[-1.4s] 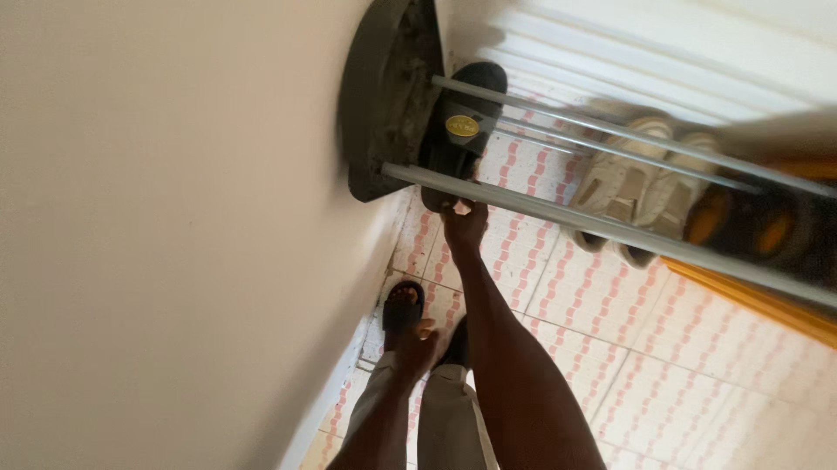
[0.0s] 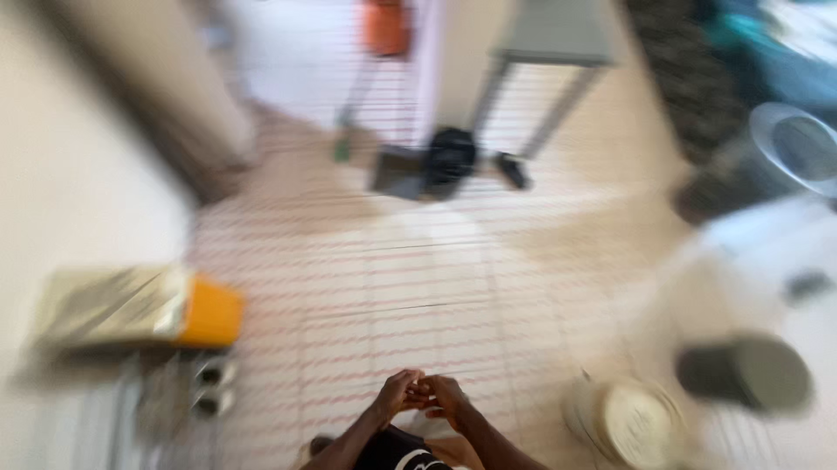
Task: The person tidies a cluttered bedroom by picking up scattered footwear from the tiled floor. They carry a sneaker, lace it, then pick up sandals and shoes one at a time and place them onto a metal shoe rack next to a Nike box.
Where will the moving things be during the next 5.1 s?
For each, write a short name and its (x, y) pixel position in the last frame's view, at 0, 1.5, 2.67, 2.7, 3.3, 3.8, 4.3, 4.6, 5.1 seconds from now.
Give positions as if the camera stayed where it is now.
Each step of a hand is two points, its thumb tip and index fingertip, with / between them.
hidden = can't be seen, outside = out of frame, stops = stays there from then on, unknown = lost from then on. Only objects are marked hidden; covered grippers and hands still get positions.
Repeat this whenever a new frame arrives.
left hand: (416, 369)/(424, 375) outside outside outside outside outside outside outside outside
right hand: (426, 375)/(420, 383) outside outside outside outside outside outside outside outside

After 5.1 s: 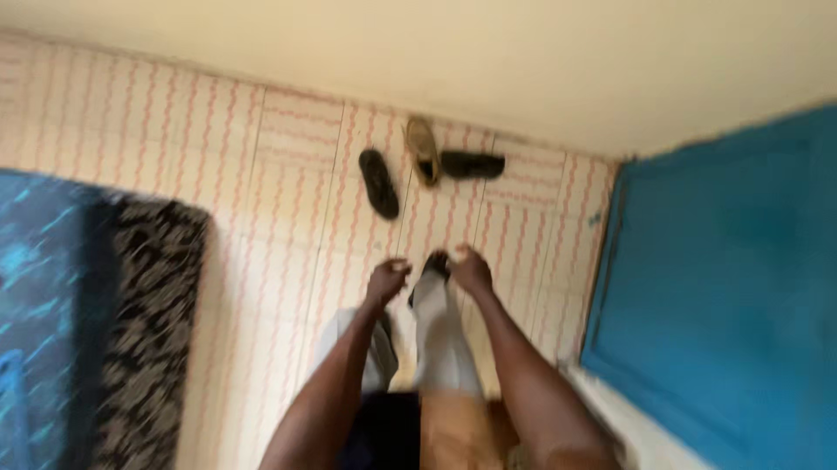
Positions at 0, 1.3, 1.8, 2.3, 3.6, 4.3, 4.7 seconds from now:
beige lace-up sneaker: (422, 150) (364, 222) (261, 411) outside outside outside outside
left hand: (410, 267)/(405, 261) (359, 230)/(341, 240) (267, 434)/(249, 438) outside outside outside outside
right hand: (446, 263)/(459, 249) (363, 233)/(366, 233) (266, 440)/(259, 417) outside outside outside outside

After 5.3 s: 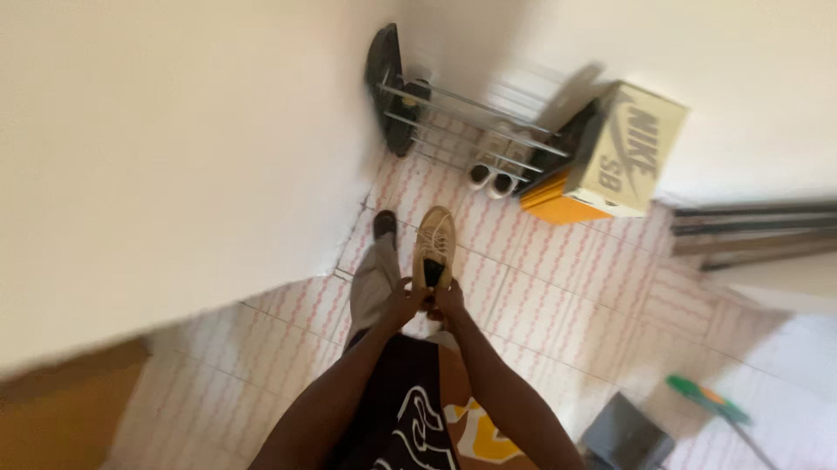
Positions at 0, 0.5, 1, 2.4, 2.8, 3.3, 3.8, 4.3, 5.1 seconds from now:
beige lace-up sneaker: (434, 253) (430, 195) (436, 166) (430, 128) (430, 128) (430, 128) hidden hidden hidden
left hand: (428, 289)/(411, 279) (416, 231)/(406, 224) (424, 195)/(417, 186) (441, 168)/(431, 168) (478, 190)/(470, 168) (487, 306)/(454, 315) outside outside outside
right hand: (437, 283)/(443, 275) (424, 233)/(434, 232) (429, 195)/(438, 196) (429, 178)/(434, 177) (442, 187)/(442, 189) (461, 289)/(457, 285) outside outside outside

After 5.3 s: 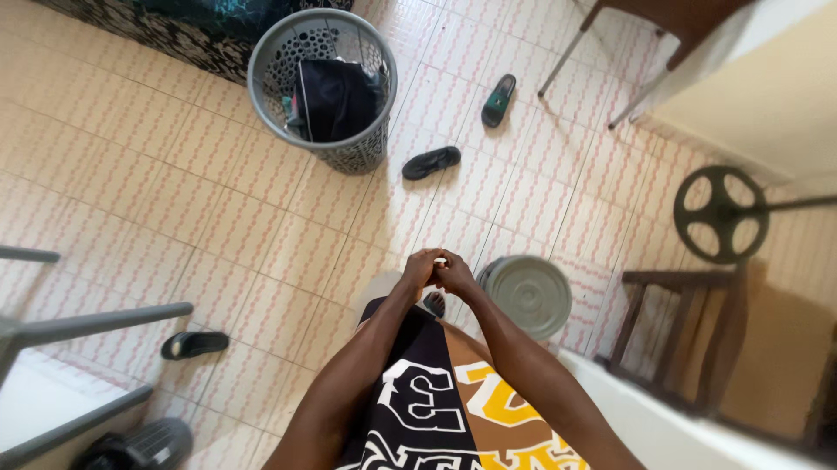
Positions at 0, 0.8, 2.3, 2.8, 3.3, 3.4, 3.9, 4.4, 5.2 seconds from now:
black lace-up shoe: (432, 163) (432, 163) (429, 163) (410, 183) (357, 245) (344, 269) (280, 430) outside outside
left hand: (439, 250)/(442, 255) (441, 165)/(440, 171) (439, 168)/(450, 178) (429, 189)/(440, 202) (373, 234)/(369, 241) (358, 258)/(358, 269) (292, 405)/(301, 427) outside outside
right hand: (434, 265)/(432, 258) (454, 156)/(455, 149) (444, 163)/(441, 164) (427, 173)/(425, 172) (369, 238)/(374, 219) (358, 268)/(363, 249) (293, 410)/(283, 398) outside outside

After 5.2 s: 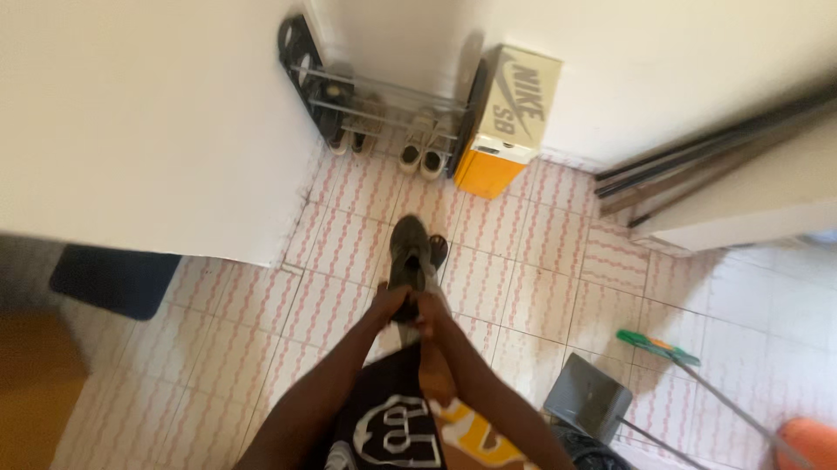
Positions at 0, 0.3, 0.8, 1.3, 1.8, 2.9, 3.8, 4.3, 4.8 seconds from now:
black lace-up shoe: (409, 261) (423, 172) (429, 129) (448, 112) (448, 108) (460, 85) hidden hidden hidden
left hand: (410, 284)/(387, 275) (417, 214)/(402, 208) (417, 179)/(412, 169) (434, 148)/(434, 147) (433, 151)/(432, 147) (430, 179)/(421, 194) outside outside outside
right hand: (409, 294)/(406, 296) (420, 210)/(420, 211) (424, 178)/(434, 170) (440, 159)/(449, 157) (441, 152)/(444, 152) (421, 182)/(422, 185) outside/(305, 456) outside outside

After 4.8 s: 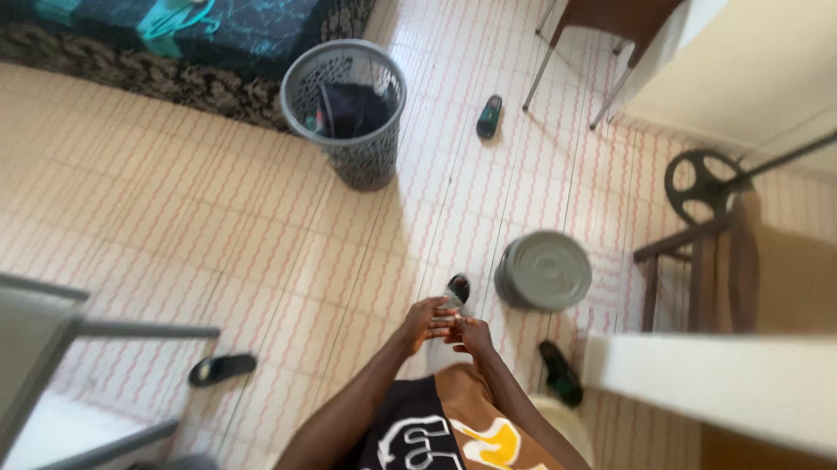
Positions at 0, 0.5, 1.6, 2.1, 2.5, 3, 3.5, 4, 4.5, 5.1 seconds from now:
left hand: (442, 299)/(449, 303) (477, 118)/(480, 129) outside outside outside outside outside outside outside outside
right hand: (457, 320)/(449, 328) (484, 145)/(479, 154) outside outside outside outside outside outside outside outside

